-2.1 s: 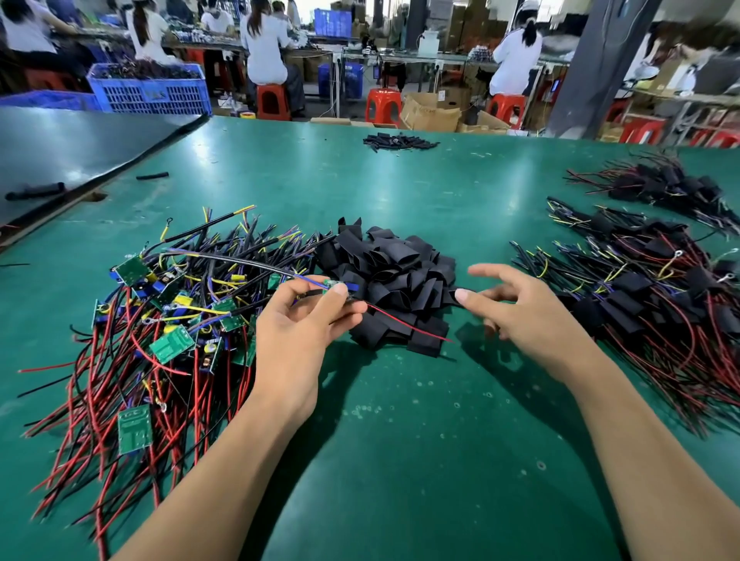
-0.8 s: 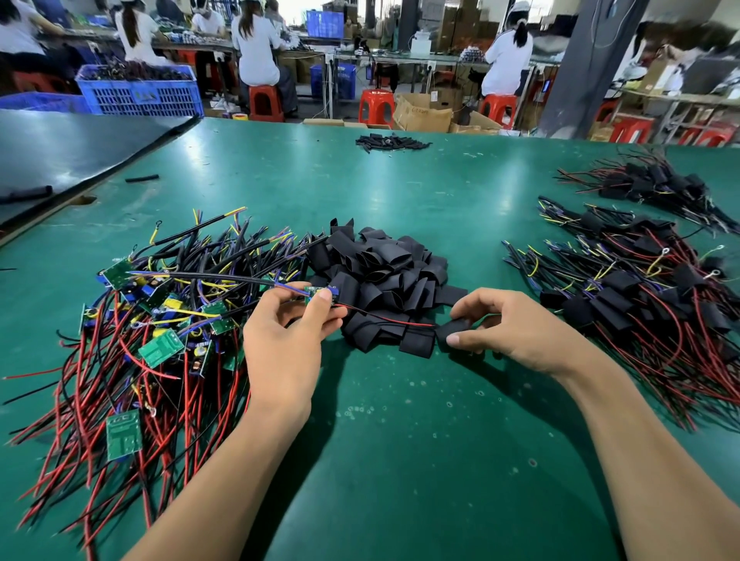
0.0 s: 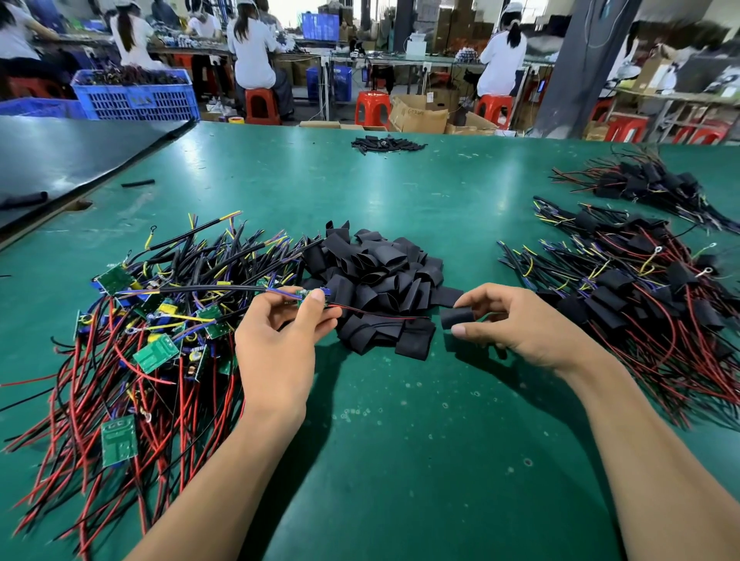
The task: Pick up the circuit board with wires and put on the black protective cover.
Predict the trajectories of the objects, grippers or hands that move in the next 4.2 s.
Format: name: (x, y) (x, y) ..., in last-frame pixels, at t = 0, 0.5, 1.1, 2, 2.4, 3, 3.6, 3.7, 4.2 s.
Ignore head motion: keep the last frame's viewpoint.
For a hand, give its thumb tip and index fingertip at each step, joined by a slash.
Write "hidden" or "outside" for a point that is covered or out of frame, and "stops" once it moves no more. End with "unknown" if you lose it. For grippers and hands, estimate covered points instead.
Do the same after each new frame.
small circuit board with wires: (312, 296) (316, 294) (306, 290) (333, 290) (306, 285) (304, 285) (306, 285) (307, 285) (337, 289)
black protective sleeve: (457, 317) (444, 310) (460, 301) (420, 301) (462, 287) (462, 297) (444, 294) (443, 295) (420, 299)
left hand: (313, 291)/(304, 299) (318, 289)/(309, 298) (310, 286)/(300, 295) (331, 288)/(323, 295) (310, 283)/(301, 292) (309, 283)/(298, 292) (311, 284)/(300, 291) (313, 284)/(301, 292) (340, 287)/(330, 299)
right hand: (452, 333)/(456, 312) (443, 325)/(445, 306) (453, 314)/(453, 298) (419, 316)/(421, 292) (453, 302)/(459, 282) (462, 311)/(451, 291) (437, 308)/(442, 289) (436, 309)/(443, 292) (415, 314)/(415, 291)

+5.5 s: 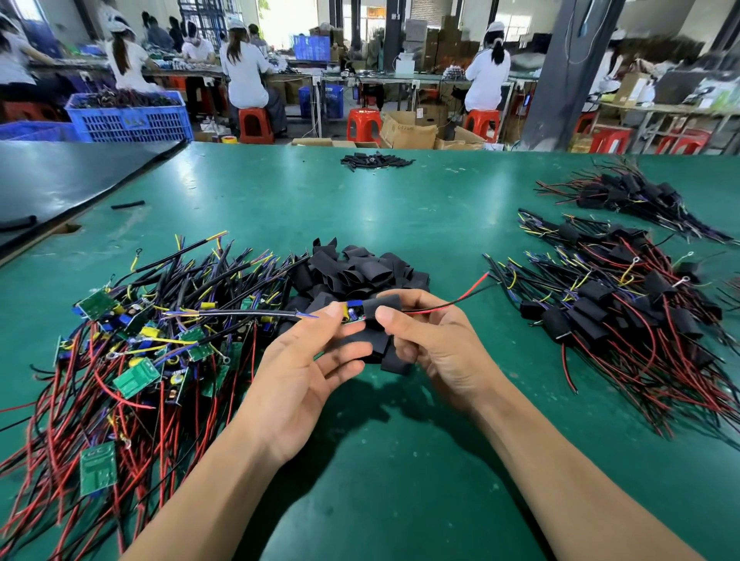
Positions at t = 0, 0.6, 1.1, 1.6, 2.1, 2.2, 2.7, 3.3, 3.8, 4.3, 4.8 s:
small circuit board with wires: (353, 311) (358, 311) (354, 307) (351, 310) (347, 313) (347, 312) (349, 316) (350, 317) (358, 324) (363, 331) (364, 330)
black protective sleeve: (380, 308) (386, 303) (382, 300) (374, 305) (364, 311) (366, 308) (363, 314) (366, 313) (376, 321) stops
left hand: (339, 312)/(350, 312) (347, 312)/(357, 327) (341, 305)/(357, 324) (338, 308)/(355, 329) (332, 307)/(351, 328) (331, 307)/(350, 330) (337, 311)/(355, 339) (341, 312)/(361, 333) (347, 324)/(356, 334) (349, 330)/(360, 333) (357, 332)/(362, 327)
right hand: (377, 317)/(376, 303) (382, 315)/(378, 298) (383, 310)/(378, 289) (372, 311)/(373, 302) (386, 292)/(357, 305) (393, 289)/(357, 295) (378, 299)/(361, 308) (386, 295)/(362, 302) (390, 301)/(391, 313) (386, 302)/(390, 321) (386, 299)/(381, 322)

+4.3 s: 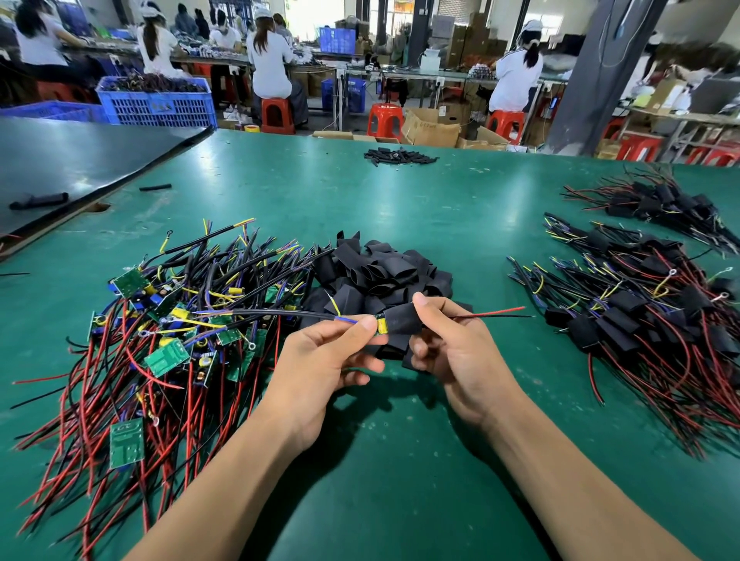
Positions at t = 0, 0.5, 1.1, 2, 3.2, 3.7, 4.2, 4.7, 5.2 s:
small circuit board with wires: (387, 324) (389, 322) (380, 314) (379, 306) (387, 323) stops
black protective sleeve: (402, 318) (403, 315) (393, 308) (390, 305) (392, 320) (388, 318) (392, 317) (383, 321) (385, 318)
left hand: (374, 321)/(385, 326) (382, 324)/(386, 320) (373, 313)/(375, 319) (368, 315)/(374, 305) (376, 330)/(374, 316) (366, 325)/(365, 314) (373, 325)/(378, 316) (369, 327)/(370, 323) (367, 325)/(366, 311)
right hand: (412, 296)/(416, 315) (413, 292)/(405, 316) (406, 300)/(388, 291) (406, 309)/(399, 296) (400, 310)/(391, 307) (403, 314)/(403, 311) (407, 304)/(397, 302) (399, 308)/(388, 314) (400, 305)/(393, 313)

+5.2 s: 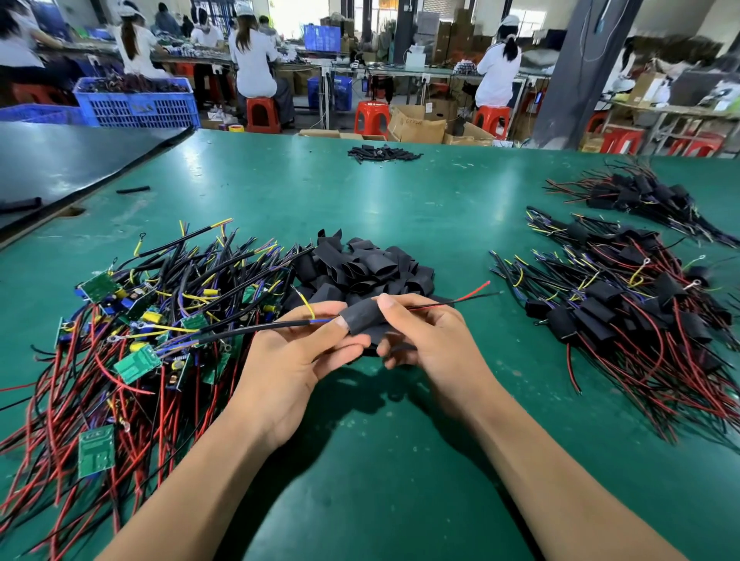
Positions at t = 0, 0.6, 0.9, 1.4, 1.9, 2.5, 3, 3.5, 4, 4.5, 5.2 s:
small circuit board with wires: (362, 316) (357, 317) (362, 320) (361, 326) (394, 291) (467, 313) (516, 327) stops
black protective sleeve: (362, 316) (357, 317) (362, 320) (361, 326) (394, 291) (467, 313) (516, 327) stops
left hand: (344, 323)/(344, 309) (342, 322)/(344, 317) (346, 321)/(352, 312) (341, 319)/(343, 317) (341, 310)/(355, 325) (348, 336)/(359, 340) (357, 354)/(364, 360) (300, 338)/(295, 298) (311, 349)/(311, 324) (331, 363)/(326, 345) (388, 344)/(392, 342)
right hand: (378, 302)/(371, 310) (377, 308)/(366, 299) (368, 318)/(362, 303) (361, 326)/(361, 323) (397, 280)/(387, 318) (522, 300)/(489, 291) (365, 323)/(354, 331) (364, 325)/(354, 333) (362, 328)/(352, 336) (363, 330)/(351, 337) (361, 349)/(341, 323)

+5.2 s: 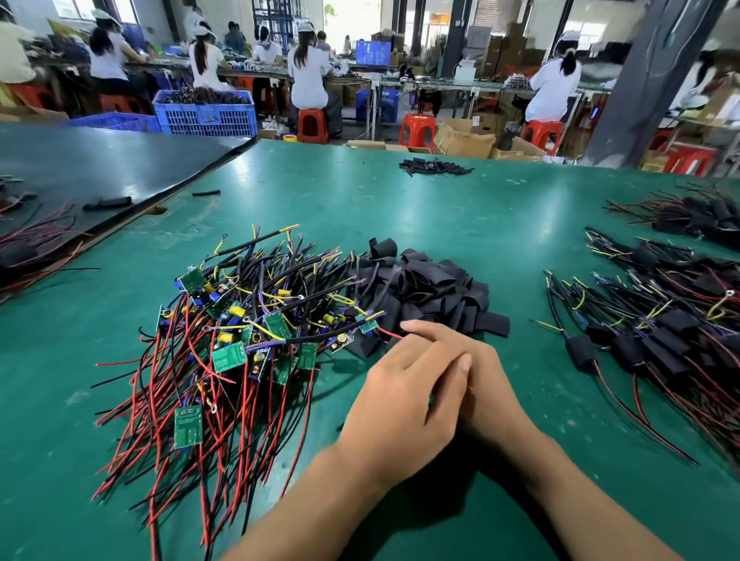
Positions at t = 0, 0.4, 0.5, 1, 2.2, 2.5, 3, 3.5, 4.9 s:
small circuit board with wires: (367, 324) (371, 328) (377, 323) (402, 301) (436, 352) (440, 348) (488, 322) (389, 318) (358, 330)
small circuit board with wires: (336, 337) (338, 339) (343, 331) (359, 307) (348, 295) stops
left hand: (455, 356)/(456, 355) (448, 349)/(455, 343) (432, 336)/(443, 323) (364, 323)/(360, 292) (388, 338)/(375, 289) (385, 331)/(372, 280) (441, 346)/(452, 338) (403, 311)/(406, 314) (377, 334)/(363, 323)
right hand: (421, 359)/(403, 332) (421, 350)/(397, 334) (417, 329)/(404, 322) (454, 304)/(434, 296) (428, 344)/(433, 344) (434, 343)/(429, 342) (488, 300)/(465, 319) (456, 325)/(444, 316) (449, 358)/(475, 349)

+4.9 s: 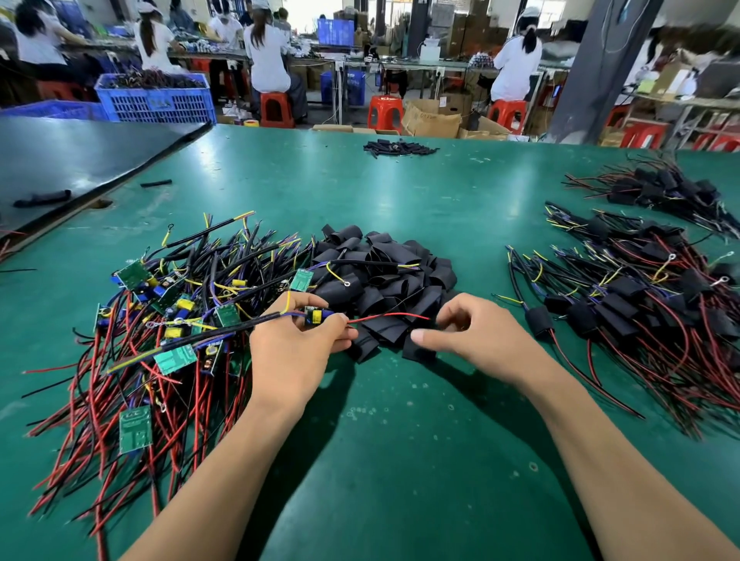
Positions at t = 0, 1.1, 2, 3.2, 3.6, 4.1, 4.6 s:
small circuit board with wires: (318, 316) (327, 324) (315, 316) (304, 304) (290, 300) (283, 302) (329, 315)
black protective sleeve: (429, 305) (418, 318) (423, 313) (440, 291) (433, 306) (425, 304) (422, 285)
left hand: (338, 318)/(323, 308) (346, 326)/(332, 317) (330, 318)/(330, 308) (329, 306)/(319, 294) (315, 294)/(303, 286) (308, 292)/(295, 286) (354, 305)/(355, 305)
right hand: (413, 337)/(438, 326) (416, 323)/(427, 308) (412, 334)/(412, 299) (445, 291)/(445, 277) (438, 307)/(435, 291) (428, 309)/(428, 284) (423, 289)/(433, 262)

